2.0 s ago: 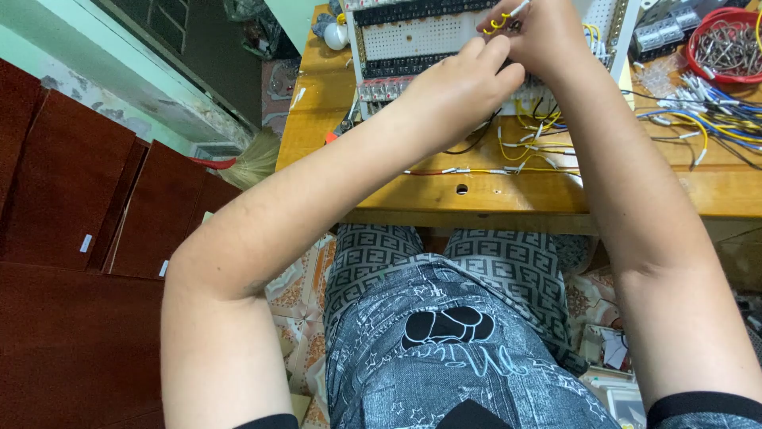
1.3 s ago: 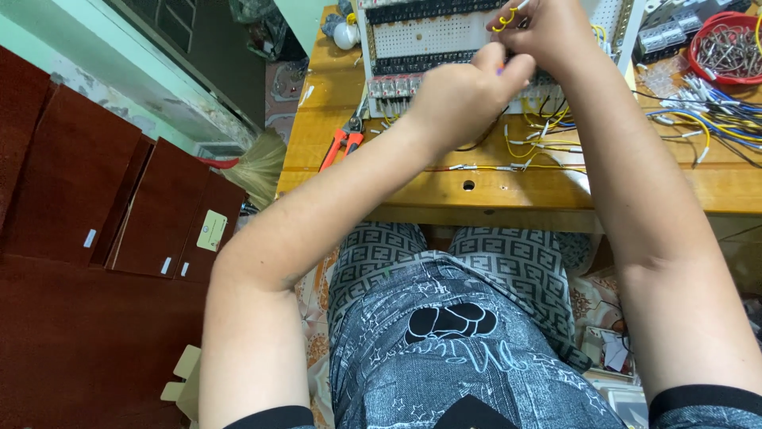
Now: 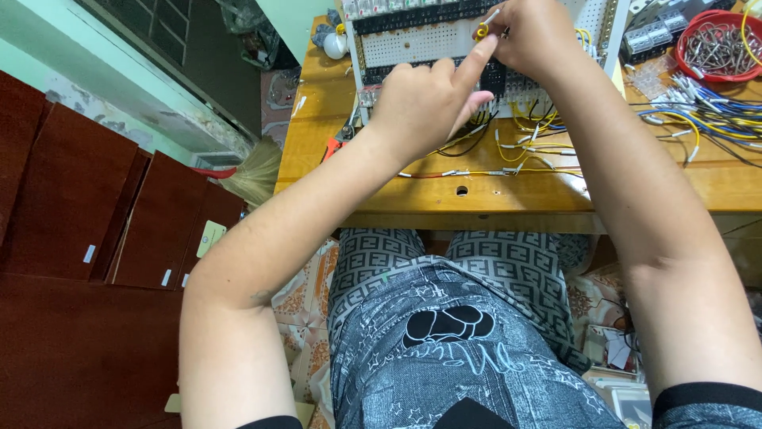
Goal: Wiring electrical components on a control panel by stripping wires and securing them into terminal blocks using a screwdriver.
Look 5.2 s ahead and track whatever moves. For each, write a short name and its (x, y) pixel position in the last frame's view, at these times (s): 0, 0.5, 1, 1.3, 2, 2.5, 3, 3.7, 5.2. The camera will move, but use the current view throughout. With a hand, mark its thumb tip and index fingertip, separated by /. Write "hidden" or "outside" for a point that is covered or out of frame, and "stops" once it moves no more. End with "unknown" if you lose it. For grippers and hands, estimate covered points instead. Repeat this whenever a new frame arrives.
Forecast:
left hand: (492, 96)/(490, 39) (466, 103)/(481, 65) (482, 100)/(469, 75) (483, 100)/(471, 80) (482, 105)/(471, 84) (482, 103)/(472, 82) (501, 96)/(466, 79) (465, 95)/(494, 74) (457, 82)/(466, 69)

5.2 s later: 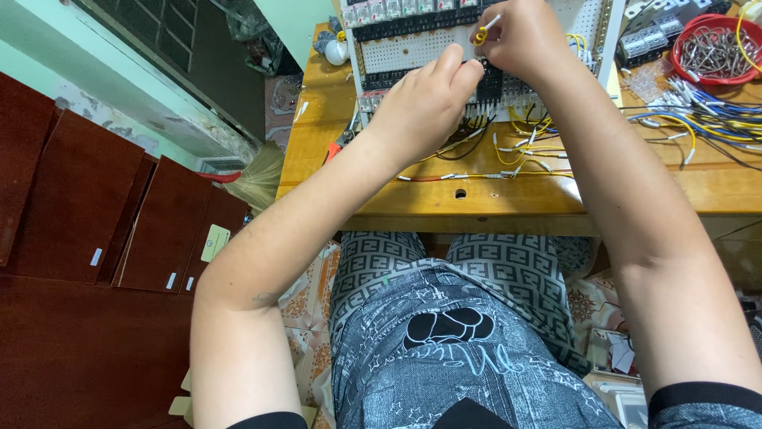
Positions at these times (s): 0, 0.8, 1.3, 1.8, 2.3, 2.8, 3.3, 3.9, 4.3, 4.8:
left hand: (455, 91)/(464, 79) (478, 104)/(482, 55) (480, 91)/(479, 64) (476, 84)/(452, 75) (471, 83)/(450, 76) (466, 82)/(442, 78) (470, 88)/(446, 79) (485, 85)/(465, 77) (470, 94)/(478, 93) (487, 87)/(466, 72)

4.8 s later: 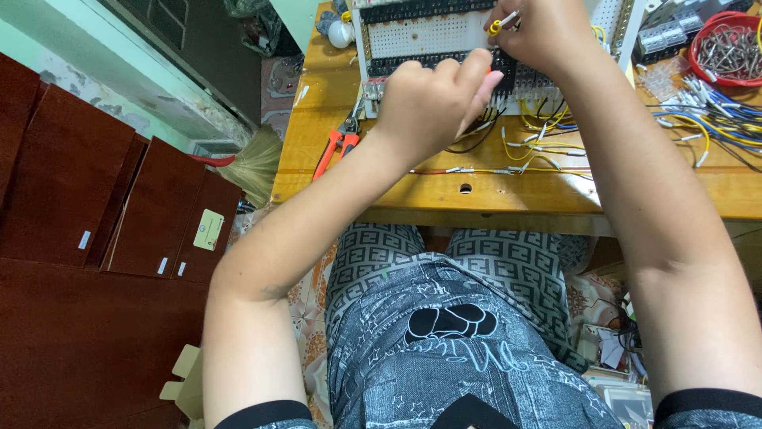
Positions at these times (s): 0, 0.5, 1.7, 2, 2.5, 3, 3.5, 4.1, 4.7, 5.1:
orange and blue screwdriver: hidden (440, 72) (442, 96) (452, 74) (463, 60) (477, 54) hidden hidden (443, 62) (447, 65)
coiled yellow wire with white ends: (495, 26) (505, 34) (512, 38) (506, 48) (503, 47) (496, 36) (489, 24) (487, 27) (491, 32) (495, 31)
left hand: (499, 76)/(478, 59) (433, 86)/(428, 79) (423, 117)/(429, 105) (438, 98)/(438, 83) (463, 76)/(456, 65) (501, 71)/(482, 65) (507, 83)/(515, 51) (475, 70)/(486, 58) (436, 85)/(436, 71) (443, 87)/(441, 74)
right hand: (497, 35)/(491, 27) (505, 41)/(499, 33) (504, 44)/(500, 39) (514, 52)/(496, 40) (508, 50)/(494, 39) (505, 42)/(491, 35) (507, 35)/(492, 27) (511, 44)/(494, 38) (490, 17)/(499, 20) (505, 2)/(508, 11)

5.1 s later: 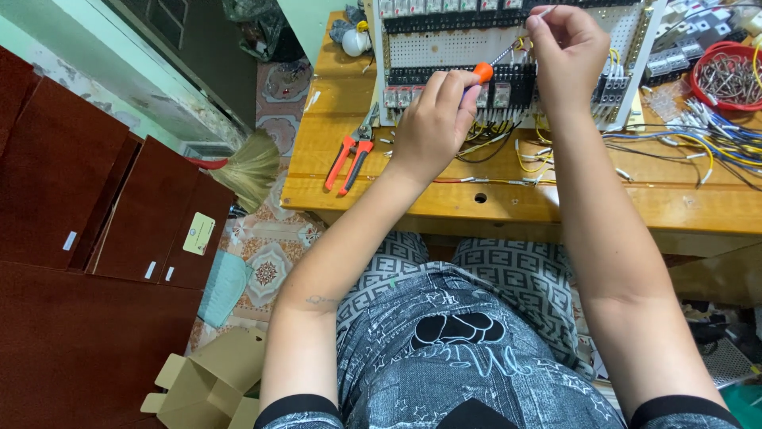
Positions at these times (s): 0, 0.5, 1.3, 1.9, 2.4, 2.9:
orange and blue screwdriver: (481, 74) (493, 90) (463, 69) hidden hidden hidden
left hand: (477, 95)/(474, 82) (495, 120)/(491, 107) (461, 99)/(459, 83) (496, 57)/(489, 39) unknown
right hand: (533, 17)/(536, 26) (511, 31)/(525, 31) (514, 38)/(513, 42) (511, 35)/(513, 47) (518, 36)/(522, 50) (532, 24)/(527, 50)

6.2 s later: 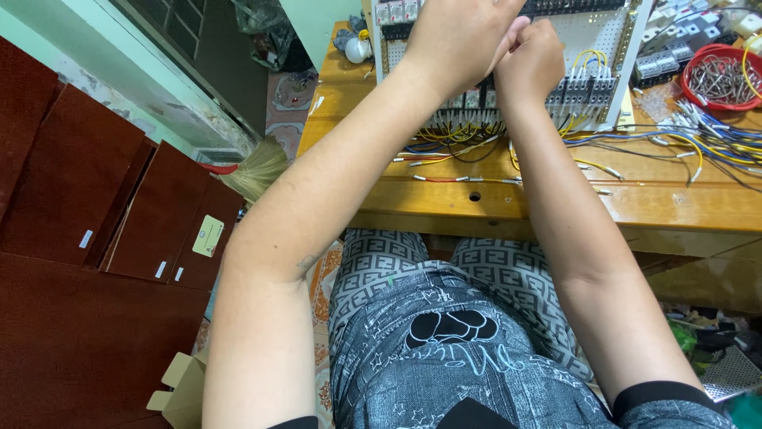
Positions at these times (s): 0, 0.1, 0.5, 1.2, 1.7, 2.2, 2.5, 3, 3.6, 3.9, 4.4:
orange and blue screwdriver: hidden hidden hidden hidden (526, 8) (461, 69) (455, 70) (462, 56) (407, 147) (395, 179) (343, 238)
right hand: (514, 32)/(512, 58) (509, 32)/(511, 58) (508, 36)/(511, 55) (509, 40)/(510, 50) (514, 60)/(516, 37) (509, 56)/(511, 46) (516, 50)/(509, 51) (523, 56)/(528, 44) (533, 57)/(530, 49) (536, 56)/(529, 54) (451, 164)/(451, 159)

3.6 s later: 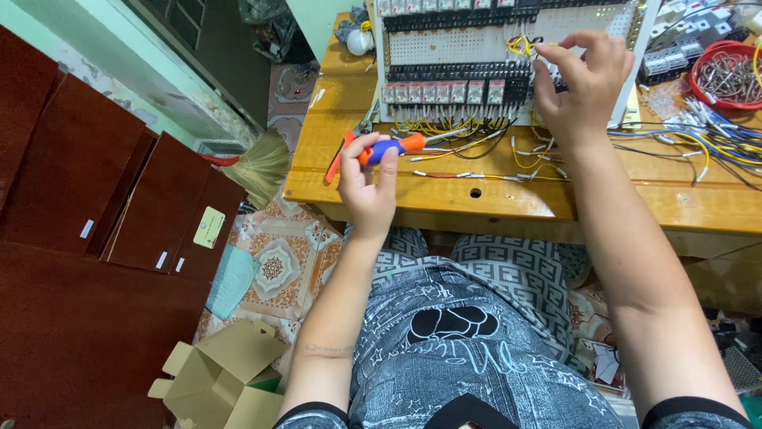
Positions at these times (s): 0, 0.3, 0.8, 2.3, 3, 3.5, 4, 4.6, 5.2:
orange and blue screwdriver: (407, 145) (395, 177) (342, 235) (362, 301) (363, 296) (364, 294) (362, 292) (358, 290) (382, 202)
short dark wire with white ends: hidden hidden hidden hidden hidden hidden hidden (397, 113) (437, 185)
left hand: (393, 152)/(377, 136) (374, 181)/(361, 163) (354, 225)/(348, 215) (357, 311)/(374, 294) (368, 301)/(373, 291) (374, 296)/(372, 292) (372, 298)/(373, 290) (367, 291)/(373, 283) (381, 216)/(396, 211)
right hand: (539, 54)/(536, 46) (542, 53)/(535, 51) (452, 162)/(453, 157) (424, 139)/(429, 139) (416, 139)/(425, 137) (418, 134)/(416, 133) (417, 149)/(417, 145) (402, 116)/(401, 112) (427, 170)/(423, 145)

